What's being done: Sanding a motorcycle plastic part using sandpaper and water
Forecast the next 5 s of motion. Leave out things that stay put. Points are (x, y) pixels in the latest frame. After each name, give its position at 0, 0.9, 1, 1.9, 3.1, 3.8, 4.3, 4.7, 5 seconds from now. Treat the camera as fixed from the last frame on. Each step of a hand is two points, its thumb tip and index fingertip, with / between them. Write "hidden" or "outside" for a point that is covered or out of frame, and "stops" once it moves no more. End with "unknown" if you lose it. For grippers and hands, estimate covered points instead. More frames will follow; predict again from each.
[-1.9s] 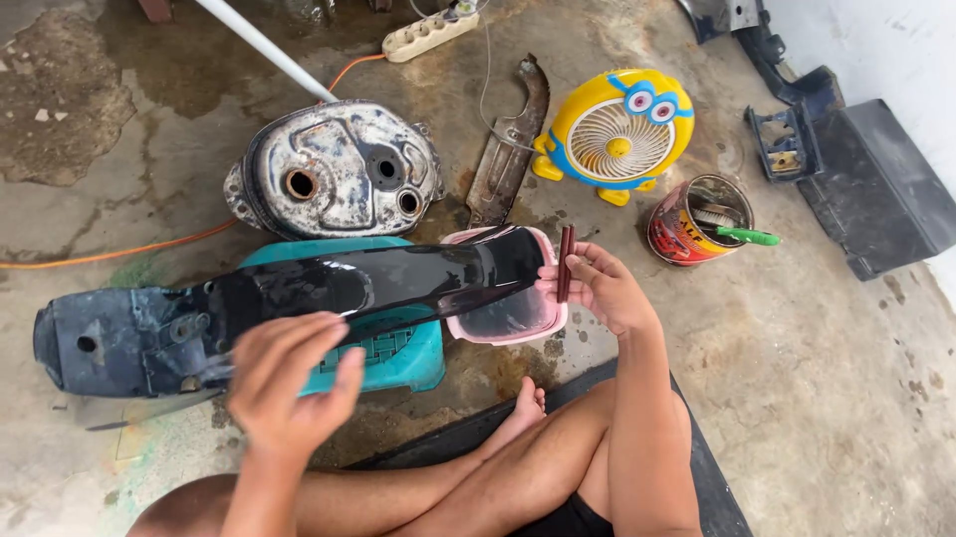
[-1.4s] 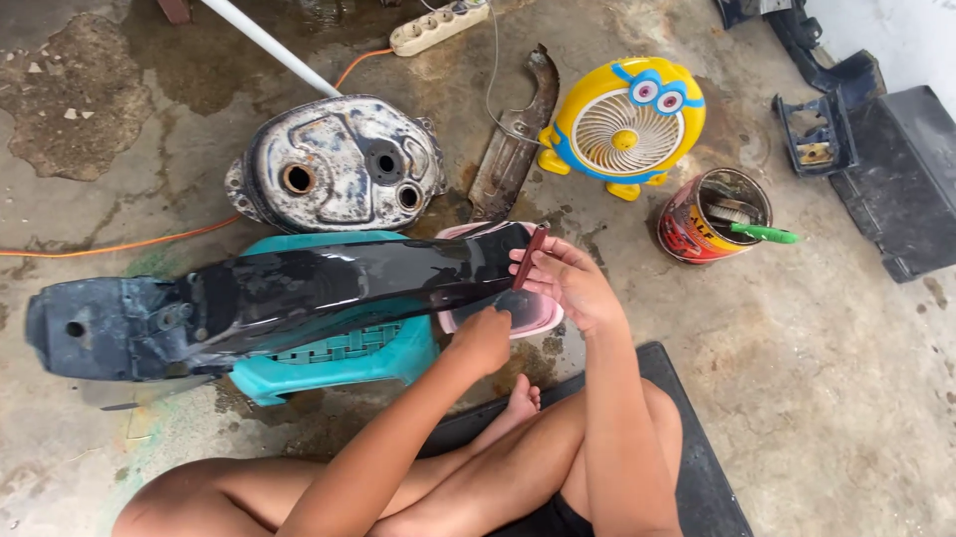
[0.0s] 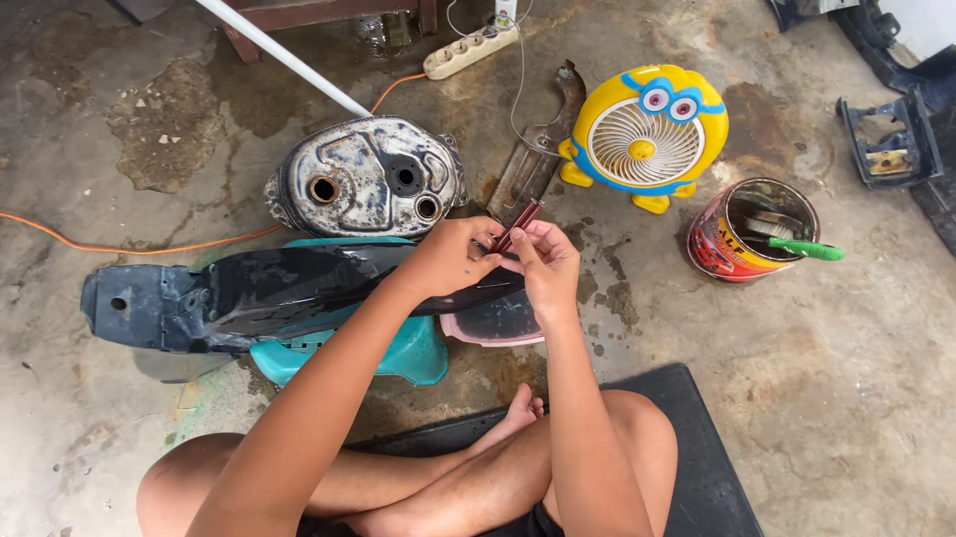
dark red sandpaper sheet: (514, 228) (516, 214) (517, 216) (478, 222) (495, 243) (481, 242) (476, 248) (480, 251) (469, 263)
left hand: (498, 260)/(503, 234) (511, 251)/(507, 237) (508, 251)/(508, 242) (480, 251)/(476, 234) (499, 278)/(499, 259) (485, 266)/(478, 256) (447, 245)/(468, 237) (469, 262)/(475, 245) (437, 264)/(451, 248)
right hand: (517, 232)/(519, 228) (496, 244)/(505, 220) (503, 241)/(501, 221) (552, 295)/(529, 302) (484, 254)/(488, 252) (496, 250)/(494, 239) (491, 254)/(491, 242) (484, 255)/(481, 244) (502, 271)/(481, 259)

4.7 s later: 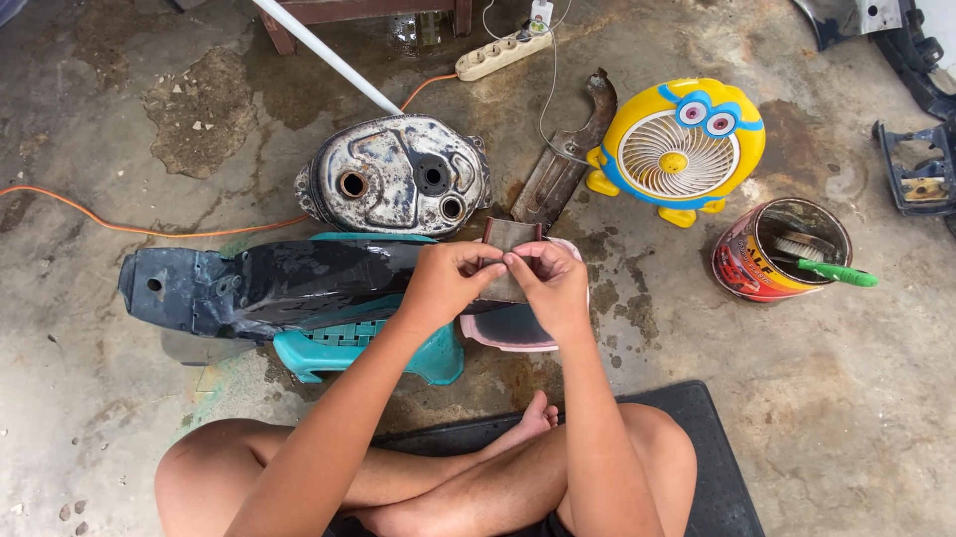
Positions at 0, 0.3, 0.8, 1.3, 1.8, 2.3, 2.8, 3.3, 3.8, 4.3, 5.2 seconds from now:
dark red sandpaper sheet: (508, 257) (496, 268) (510, 264) (517, 242) (502, 244) (490, 237) (498, 248) (508, 244) (475, 252) (467, 265) (491, 250)
left hand: (497, 267)/(504, 250) (464, 267)/(478, 251) (500, 293)/(524, 267) (495, 282)/(522, 258) (480, 264)/(500, 243) (485, 265)/(492, 244) (485, 281)/(503, 259) (488, 268)/(501, 259) (462, 258)/(463, 247) (462, 287)/(475, 278) (480, 253)/(486, 247)
right hand: (512, 261)/(510, 250) (529, 278)/(508, 264) (513, 275)/(510, 266) (521, 264)/(500, 250) (490, 267)/(521, 217) (515, 256)/(499, 218) (494, 254)/(491, 233) (506, 265)/(516, 228) (458, 279)/(479, 225) (463, 286)/(472, 250) (486, 267)/(501, 242)

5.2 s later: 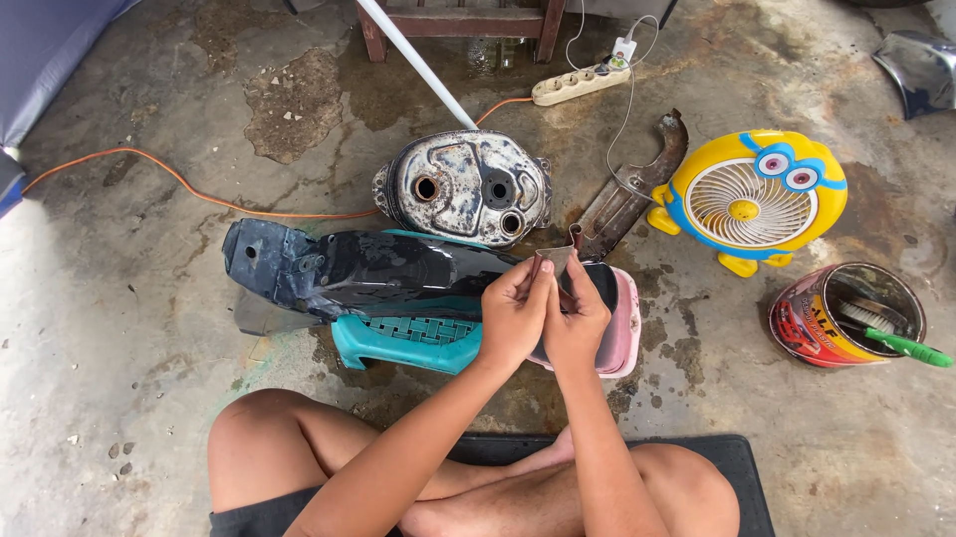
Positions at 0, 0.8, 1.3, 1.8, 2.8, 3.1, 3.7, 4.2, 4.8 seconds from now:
dark red sandpaper sheet: (557, 264) (572, 269) (580, 285) (600, 276) (558, 270) (546, 262) (536, 270) (540, 272) (532, 271)
left hand: (547, 266)/(553, 261) (550, 296)/(574, 247) (556, 322)/(587, 275) (600, 338)/(600, 272) (574, 281)/(565, 264) (548, 271)/(549, 261) (533, 287)/(527, 275) (458, 252)/(434, 248) (469, 318)/(458, 254)
right hand: (550, 280)/(568, 259) (572, 270)/(586, 256) (583, 295)/(591, 283) (583, 296)/(600, 274) (543, 282)/(577, 238) (543, 284)/(559, 240) (532, 283)/(547, 249) (538, 283)/(549, 252) (532, 287)/(539, 252)

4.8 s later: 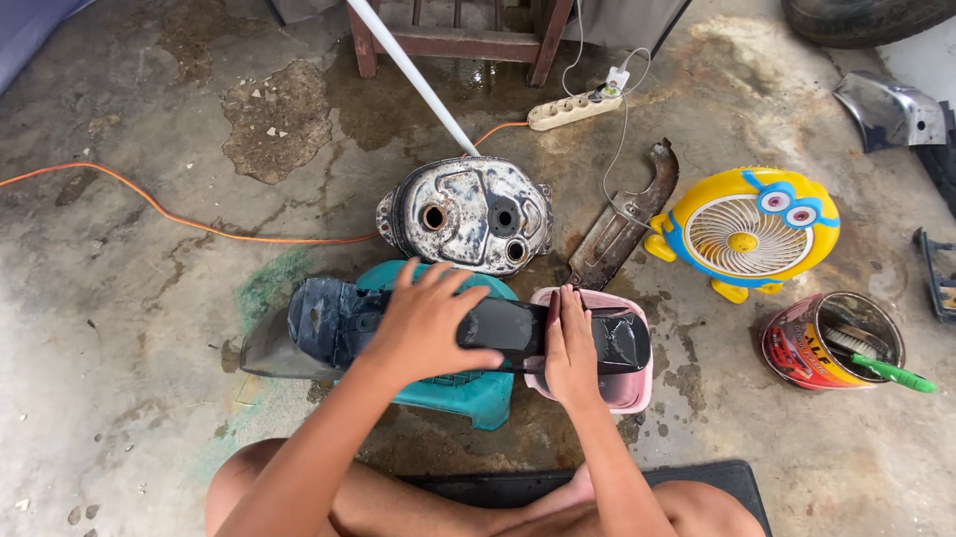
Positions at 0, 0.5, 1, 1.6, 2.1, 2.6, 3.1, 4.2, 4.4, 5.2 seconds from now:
black plastic motorcycle fender: (456, 330) (443, 328) (416, 325) (421, 340) (420, 352) (413, 343) (430, 338) (410, 326) stops
dark red sandpaper sheet: (554, 307) (568, 312) (540, 314) (542, 319) (496, 333) (460, 333) (490, 332) (473, 320) (543, 318) (579, 322)
left hand: (503, 364)/(484, 293) (440, 367)/(452, 291) (413, 352)/(411, 286) (405, 307)/(398, 282) (410, 311)/(396, 291) (403, 300)/(385, 282) (424, 323)/(391, 282) (391, 361)/(381, 269) (392, 364)/(385, 269) (401, 367)/(386, 274)
right hand: (556, 324)/(560, 287) (569, 325)/(570, 294) (539, 332)/(541, 292) (541, 332)/(546, 296) (490, 346)/(508, 304) (456, 349)/(479, 303) (486, 346)/(498, 302) (472, 346)/(475, 297) (542, 330)/(545, 294) (581, 325)/(582, 288)

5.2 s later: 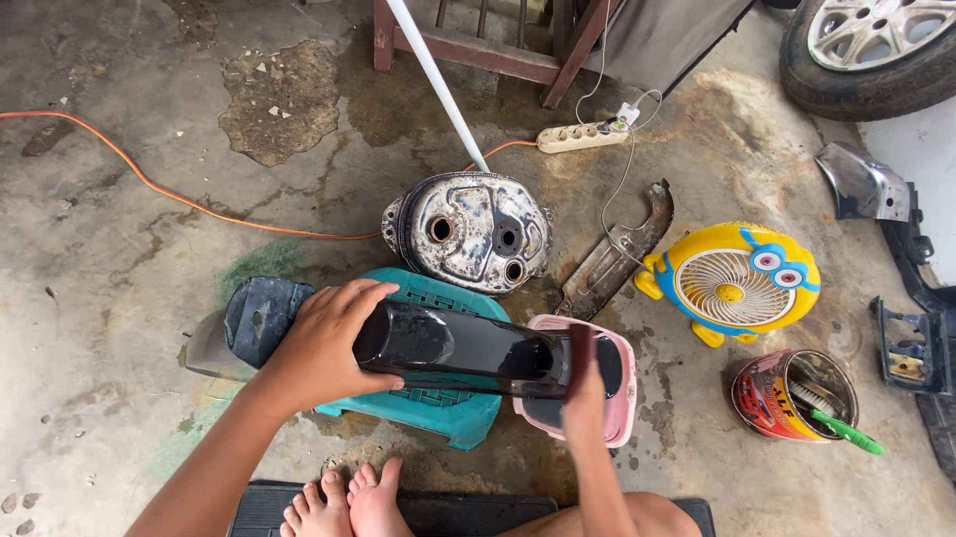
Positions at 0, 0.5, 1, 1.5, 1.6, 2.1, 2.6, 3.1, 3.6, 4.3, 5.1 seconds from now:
black plastic motorcycle fender: (418, 345) (416, 333) (427, 335) (423, 340) (429, 341) (449, 344) (445, 345) stops
dark red sandpaper sheet: (578, 359) (676, 395) (586, 388) (618, 407) (639, 409) (512, 340) (580, 340) (526, 322) (588, 392) (584, 397) (502, 328)
left hand: (399, 387)/(396, 290) (398, 375)/(393, 291) (409, 377)/(391, 291) (411, 388)/(401, 304) (420, 387)/(409, 303) (438, 381)/(436, 305) stops
right hand: (581, 363)/(585, 326) (708, 394)/(689, 367) (607, 376)/(594, 365) (636, 398)/(628, 387) (666, 405)/(653, 383) (522, 362)/(505, 303) (576, 347)/(583, 316) (513, 339)/(510, 295) (602, 378)/(583, 365) (579, 381)/(578, 374) (497, 346)/(498, 300)

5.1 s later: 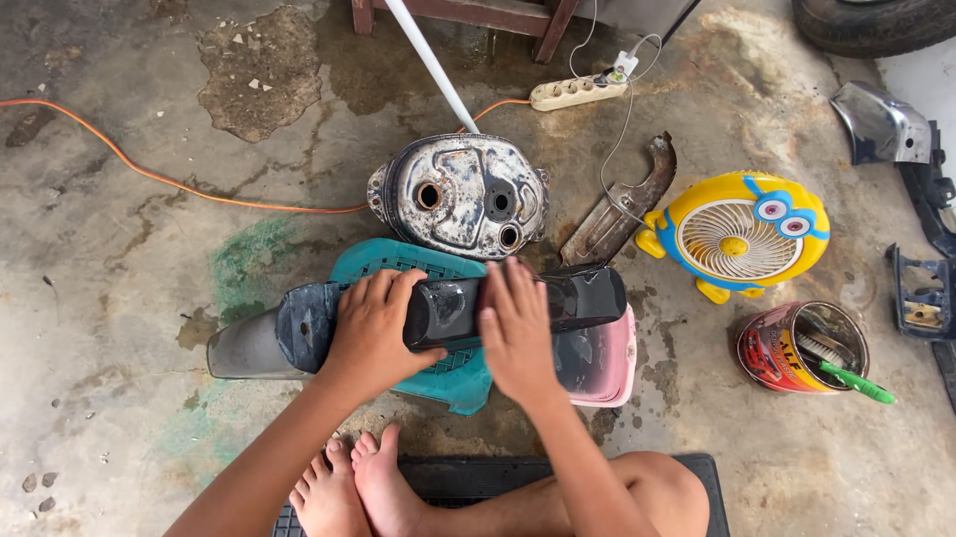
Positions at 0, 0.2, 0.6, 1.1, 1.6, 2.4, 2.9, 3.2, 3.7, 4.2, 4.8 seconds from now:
black plastic motorcycle fender: (430, 313) (427, 313) (429, 313) (428, 310) (430, 311) (447, 312) (451, 309) (457, 315) (434, 313) (416, 316) (427, 313)
dark red sandpaper sheet: (491, 294) (440, 292) (564, 292) (464, 291) (467, 286) (503, 306) (543, 298) (545, 302) (523, 290) (539, 292) (534, 285)
left hand: (435, 353)/(421, 278) (429, 339)/(418, 278) (433, 355)/(418, 277) (437, 345)/(419, 273) (436, 347)/(416, 271) (423, 357)/(417, 270) (419, 356)/(413, 266) (453, 326)/(420, 272) (428, 305)/(418, 262) stops
right hand: (487, 313)/(487, 266) (430, 318)/(438, 266) (562, 300)/(564, 277) (457, 311)/(458, 267) (458, 296)/(458, 258) (499, 325)/(504, 280) (541, 312)/(549, 274) (544, 316)/(551, 278) (520, 309)/(522, 267) (540, 297)/(546, 273) (534, 293)/(539, 265)

